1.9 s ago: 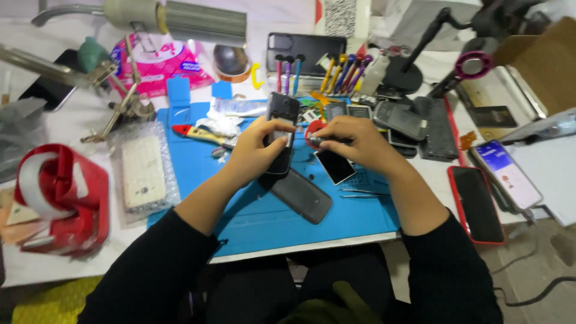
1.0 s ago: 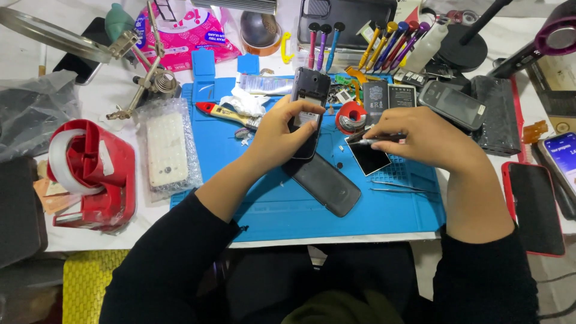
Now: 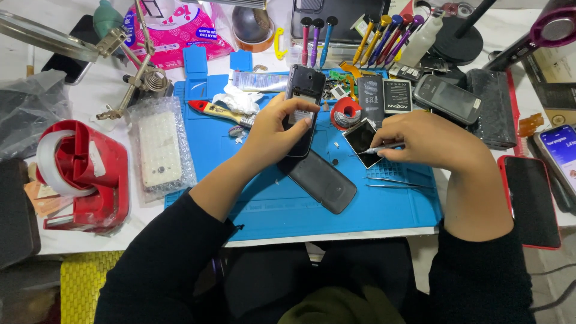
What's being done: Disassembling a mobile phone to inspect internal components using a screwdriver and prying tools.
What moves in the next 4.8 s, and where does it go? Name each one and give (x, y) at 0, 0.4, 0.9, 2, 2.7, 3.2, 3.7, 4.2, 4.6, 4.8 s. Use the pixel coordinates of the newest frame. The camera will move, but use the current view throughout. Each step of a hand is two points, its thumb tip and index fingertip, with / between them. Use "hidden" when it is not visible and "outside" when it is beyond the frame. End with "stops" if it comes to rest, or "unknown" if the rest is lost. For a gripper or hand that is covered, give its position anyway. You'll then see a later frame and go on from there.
opened black phone with white label: (301, 110) (303, 111) (305, 114) (301, 111) (303, 111) (303, 112) (309, 117) (315, 121) stops
silver precision screwdriver: (380, 149) (378, 148) (370, 137) (360, 143) (377, 175) (378, 174) (362, 143) (355, 137) stops
left hand: (309, 121)/(319, 110) (310, 122)/(320, 109) (312, 128)/(322, 116) (311, 126)/(317, 114) (311, 123)/(320, 113) (311, 125)/(321, 114) (315, 134)/(324, 125) (323, 146)/(328, 136) (323, 144)/(326, 139) (324, 143)/(324, 141)
right hand: (380, 155)/(374, 153) (379, 153)/(372, 151) (370, 144)/(360, 136) (356, 147)/(348, 141) (380, 180)/(371, 184) (383, 179)/(371, 183) (363, 150)/(352, 140) (353, 139)/(349, 132) stops

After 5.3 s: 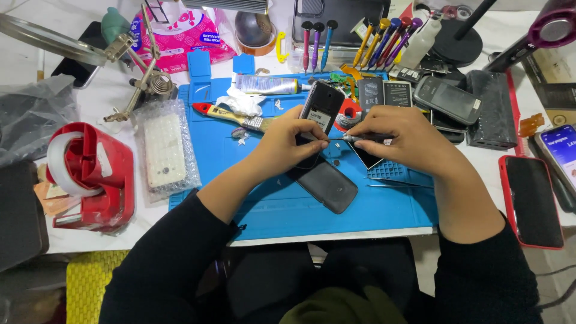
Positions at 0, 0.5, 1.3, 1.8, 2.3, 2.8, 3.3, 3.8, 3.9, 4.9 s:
opened black phone with white label: (318, 120) (318, 120) (300, 112) (302, 113) (302, 114) (303, 114) (304, 114) (304, 114) stops
silver precision screwdriver: (356, 138) (355, 139) (339, 139) stops
left hand: (325, 144)/(323, 142) (324, 145)/(323, 141) (280, 96)/(299, 83) (293, 101)/(296, 78) (298, 100)/(297, 76) (301, 102)/(298, 78) (306, 106)/(299, 76) (307, 111)/(294, 78) (307, 110)/(294, 77) (310, 115)/(290, 75)
right hand: (353, 142)/(347, 133) (353, 142)/(347, 134) (336, 142)/(331, 135) (333, 142)/(327, 134) (333, 140)/(326, 137) (336, 137)/(330, 139) (334, 139)/(330, 136) (341, 145)/(340, 132) (339, 142)/(340, 137) (331, 143)/(333, 135)

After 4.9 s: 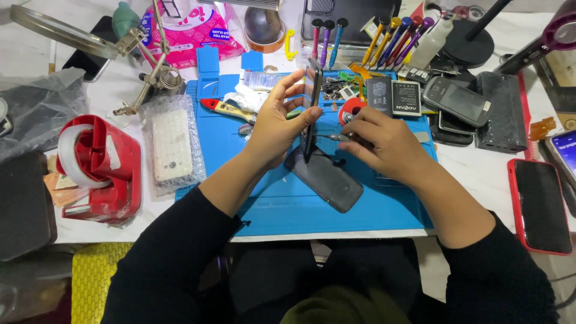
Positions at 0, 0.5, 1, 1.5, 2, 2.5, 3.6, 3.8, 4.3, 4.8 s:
opened black phone with white label: (311, 106) (311, 107) (311, 107) (314, 105) (312, 102) (299, 92) (249, 71) (251, 72) (257, 76) (262, 77)
silver precision screwdriver: (344, 138) (344, 140) (341, 140) (340, 142) (340, 142) (335, 141) (293, 147) (287, 154) (287, 158) (286, 161)
left hand: (320, 112)/(300, 71) (320, 111)/(298, 70) (321, 111)/(300, 70) (323, 114)/(302, 70) (323, 115)/(299, 69) (306, 99)/(293, 61) (217, 59)/(255, 53) (220, 61)/(259, 57) (228, 62)/(266, 60) (235, 64)/(271, 64)
right hand: (339, 140)/(342, 133) (338, 144)/(343, 136) (337, 142)/(342, 138) (338, 142)/(341, 146) (335, 145)/(340, 143) (338, 142)/(340, 145) (307, 137)/(282, 141) (292, 148)/(279, 153) (291, 156)/(279, 156) (291, 158)/(277, 159)

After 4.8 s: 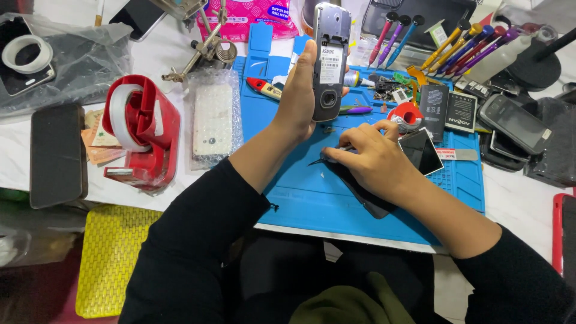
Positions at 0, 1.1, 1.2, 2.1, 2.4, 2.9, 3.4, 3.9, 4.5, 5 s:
opened black phone with white label: (329, 63) (367, 92) (366, 92) (348, 78) (346, 78) (345, 78) (346, 79) (347, 79) (346, 78) (342, 72)
silver precision screwdriver: (333, 156) (422, 95) (418, 95) (388, 130) (394, 124) (386, 125) (381, 131) (376, 150) (373, 144) (379, 140)
dark gray phone back cover: (364, 186) (364, 186) (364, 186) (364, 186) (364, 186) (364, 186) (367, 178) (361, 180) (345, 179) (343, 160)
small round speaker part: (353, 140) (353, 140) (353, 140) (353, 140) (353, 140) (341, 140) (331, 154) (317, 165) (311, 187) (307, 162)
left hand: (310, 45)/(339, 51) (361, 64)/(383, 86) (357, 62)/(382, 85) (335, 54)/(361, 65) (337, 56)/(363, 65) (335, 60)/(360, 65) (336, 58)/(358, 68) (338, 59)/(360, 68) (336, 58)/(357, 65) (331, 50)/(356, 57)
right hand: (338, 153)/(324, 152) (427, 98)/(422, 94) (422, 100)/(420, 97) (397, 127)/(394, 129) (402, 121)/(399, 123) (393, 122)/(390, 123) (397, 124)/(383, 131) (384, 146)/(375, 149) (373, 151)/(366, 143) (375, 146)/(382, 145)

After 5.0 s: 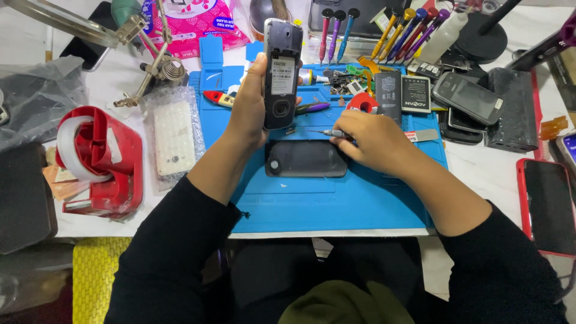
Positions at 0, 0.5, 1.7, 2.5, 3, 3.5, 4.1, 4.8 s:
opened black phone with white label: (282, 75) (288, 78) (299, 86) (313, 128) (309, 141) (311, 146) (304, 147) (304, 147)
silver precision screwdriver: (337, 134) (339, 143) (365, 149) (350, 154) (334, 152) (337, 148) (338, 149) (338, 153)
dark gray phone back cover: (306, 158) (302, 170) stops
small round speaker part: (275, 166) hidden hidden hidden hidden hidden (258, 141) (258, 141)
large black smartphone: (23, 196) (23, 196) (23, 196) (23, 196) (23, 196) (23, 196) (23, 196) (22, 183)
left hand: (264, 55)/(295, 58) (271, 58)/(300, 63) (285, 65)/(308, 75) (313, 110)/(318, 88) (310, 122)/(312, 113) (308, 123)/(307, 120) (186, 187)/(187, 169) (46, 182)/outside
right hand: (334, 140)/(341, 139) (345, 147)/(335, 144) (371, 151)/(356, 146) (353, 162)/(341, 157) (346, 152)/(331, 150) (343, 150)/(338, 144) (344, 155)/(339, 145) (346, 158)/(346, 146)

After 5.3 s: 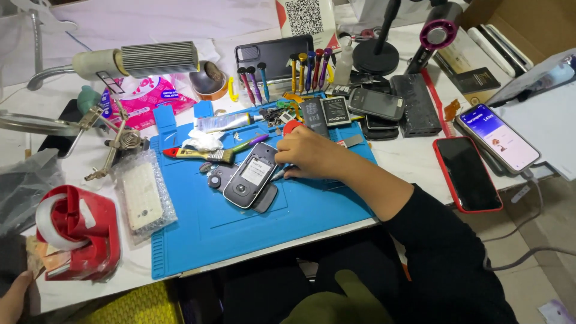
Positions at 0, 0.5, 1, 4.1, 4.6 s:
large black smartphone: (11, 261) outside outside outside outside
folded banknotes: (45, 257) (45, 257) (45, 257) outside outside
left hand: (33, 269)/(40, 285) outside outside outside outside

